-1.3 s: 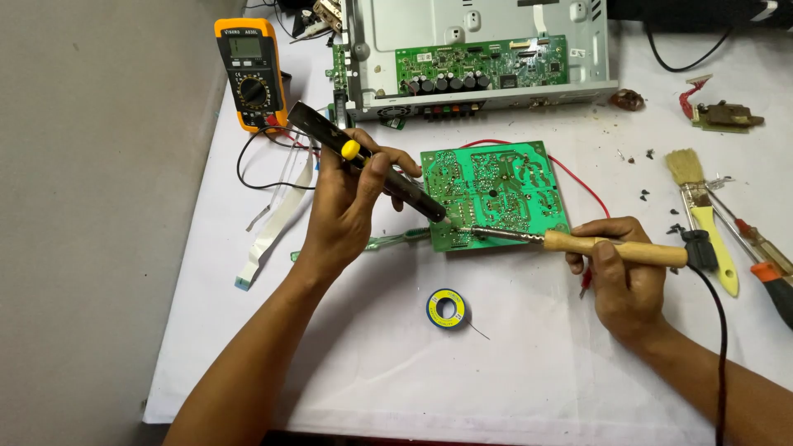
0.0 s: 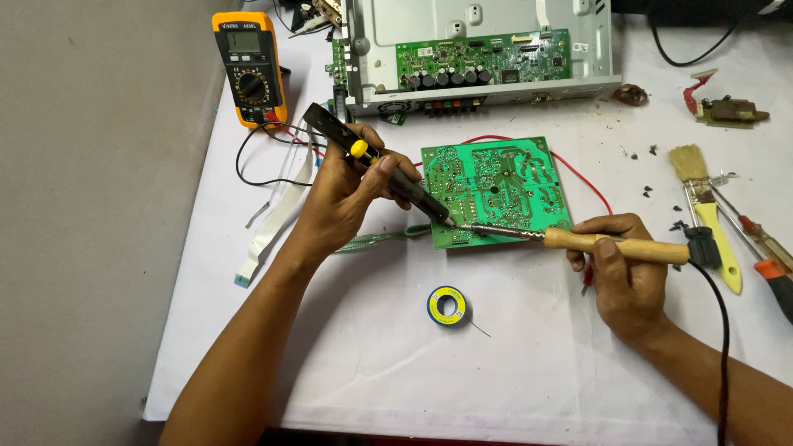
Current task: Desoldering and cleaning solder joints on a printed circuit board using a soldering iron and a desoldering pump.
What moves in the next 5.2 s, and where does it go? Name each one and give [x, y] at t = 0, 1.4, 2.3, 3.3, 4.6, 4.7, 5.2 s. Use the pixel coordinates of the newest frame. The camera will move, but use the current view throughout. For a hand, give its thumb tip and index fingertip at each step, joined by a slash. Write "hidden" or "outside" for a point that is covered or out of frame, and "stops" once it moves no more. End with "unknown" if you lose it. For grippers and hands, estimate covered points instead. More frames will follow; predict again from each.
black and yellow desoldering pump: [378, 164] [382, 170] [248, 146] [340, 143] [383, 164] stops
wooden-handled soldering iron: [572, 242] [572, 242] [591, 232] [577, 239] stops
left hand: [386, 158]/[378, 151] [395, 166]/[386, 166] [158, 98]/[247, 163] [348, 135]/[349, 133] [397, 166]/[393, 155] stops
right hand: [602, 239]/[585, 232] [602, 239]/[583, 232] [625, 230]/[605, 223] [610, 236]/[588, 231] [603, 237]/[583, 231] stops

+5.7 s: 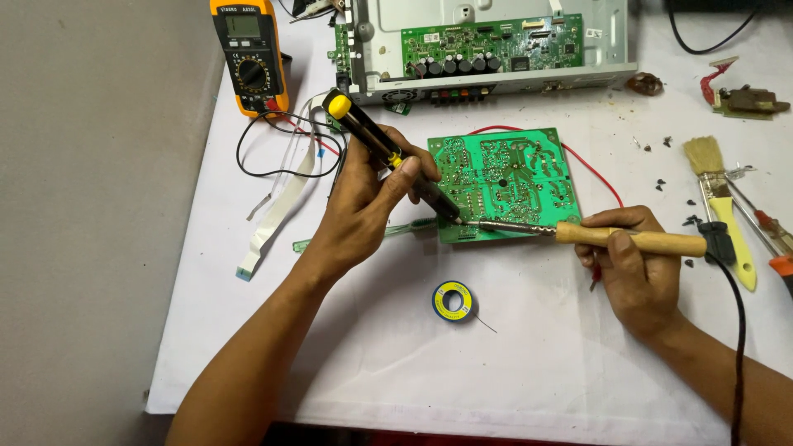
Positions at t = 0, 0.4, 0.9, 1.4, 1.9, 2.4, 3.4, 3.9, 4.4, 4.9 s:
black and yellow desoldering pump: [396, 160] [292, 121] [320, 177] [323, 197] [323, 197] [323, 197] [323, 197] [323, 197] [323, 197] [333, 193]
wooden-handled soldering iron: [585, 235] [607, 221] [636, 208] [652, 202] [671, 199] [765, 167] [772, 169] [757, 178] [663, 209] [656, 211]
square green circuit board: [503, 185] [503, 185] [503, 185] [504, 184] [505, 173] [506, 149] [502, 123] [506, 197] [514, 187] [514, 187]
left hand: [413, 162]/[406, 156] [287, 109]/[289, 91] [340, 181]/[329, 177] [430, 233]/[442, 218] [441, 208]/[440, 193] [428, 143]/[426, 138] [434, 118]/[428, 108] [430, 243]/[426, 254] [426, 216]/[416, 206] [342, 210]/[318, 193]
right hand: [617, 231]/[595, 226] [650, 217]/[620, 214] [685, 204]/[653, 200] [701, 198]/[665, 196] [728, 198]/[687, 192] [787, 180]/[770, 176] outside/[775, 176] [790, 194]/[764, 190] [715, 207]/[682, 202] [705, 210]/[674, 205]

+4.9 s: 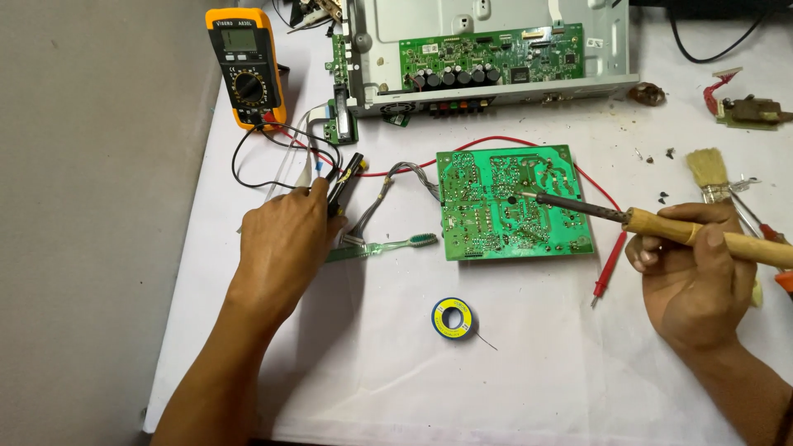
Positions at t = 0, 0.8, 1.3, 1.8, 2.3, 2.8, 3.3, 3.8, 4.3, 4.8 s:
black and yellow desoldering pump: [328, 208] [325, 142] [392, 115] [399, 165] [407, 165] [407, 165] [414, 161] [420, 157] [424, 159] [441, 165]
wooden-handled soldering iron: [657, 227] [640, 233] [676, 204] [690, 236] [649, 247] [647, 243] [635, 234] [629, 235] stops
left hand: [339, 222]/[314, 206] [340, 169]/[333, 138] [382, 128]/[382, 129] [387, 189]/[384, 177] [392, 189]/[388, 179] [393, 191]/[391, 182] [401, 191]/[395, 185] [409, 191]/[404, 183] [415, 193]/[411, 183] [429, 194]/[424, 183]
right hand: [706, 227]/[675, 220] [690, 233]/[659, 223] [738, 193]/[690, 198] [731, 233]/[712, 236] [688, 240]/[665, 243] [688, 234]/[663, 240] [674, 227]/[653, 232] [669, 227]/[647, 233] [663, 230]/[643, 233] [661, 229]/[639, 229]

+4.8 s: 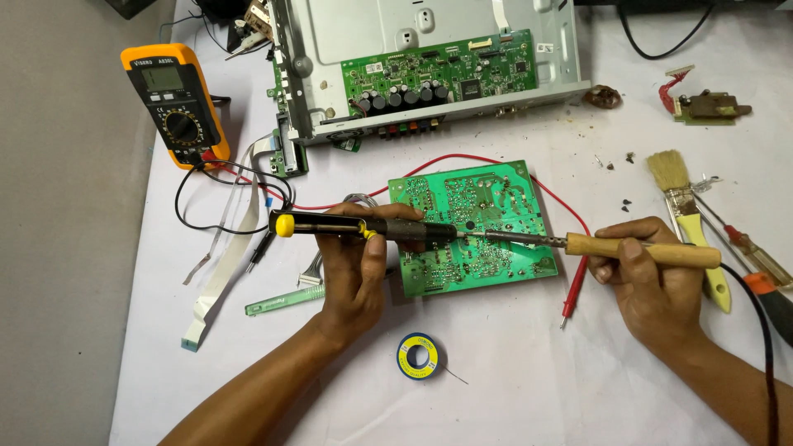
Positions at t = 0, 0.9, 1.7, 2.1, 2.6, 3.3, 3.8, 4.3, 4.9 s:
black and yellow desoldering pump: [365, 229] [197, 174] [197, 202] [242, 203] [253, 202] [361, 223] [379, 219] stops
left hand: [376, 237]/[370, 225] [218, 194]/[206, 149] [165, 204]/[231, 224] [237, 203]/[260, 217] [230, 190]/[274, 215] [401, 237]/[385, 211] [408, 222]/[394, 214] [410, 223]/[396, 217] [414, 226]/[400, 215]

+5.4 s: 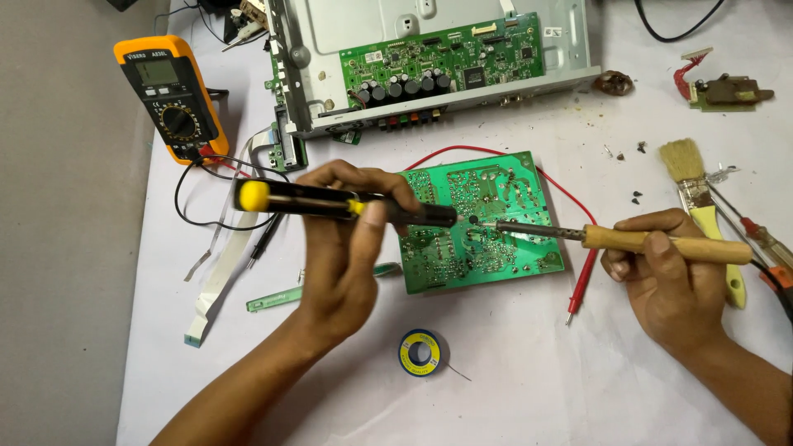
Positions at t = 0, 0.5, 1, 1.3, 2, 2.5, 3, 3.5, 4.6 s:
black and yellow desoldering pump: [351, 206] [202, 173] [227, 190] [289, 188] [327, 175] [355, 185] [362, 185] [371, 190] [379, 189]
left hand: [374, 204]/[360, 191] [20, 168]/[206, 192] [229, 191]/[242, 197] [337, 205]/[297, 175] [343, 184]/[349, 161] [372, 193]/[375, 177] [379, 194]/[379, 179] [390, 197]/[388, 182] [396, 196]/[393, 181]

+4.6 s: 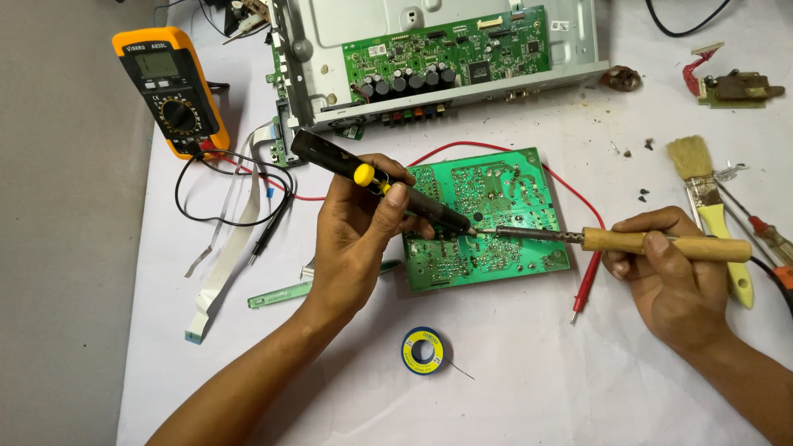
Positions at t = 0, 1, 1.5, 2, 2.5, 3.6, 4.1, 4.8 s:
black and yellow desoldering pump: [383, 185] [346, 182] [325, 187] [262, 206] [256, 190] [259, 152] [294, 163] [319, 171]
left hand: [401, 192]/[398, 177] [358, 188]/[358, 170] [335, 190]/[327, 162] [171, 149]/[266, 193] [243, 164]/[253, 163] [217, 121]/[232, 57] [301, 153]/[290, 116] [326, 169]/[318, 157]

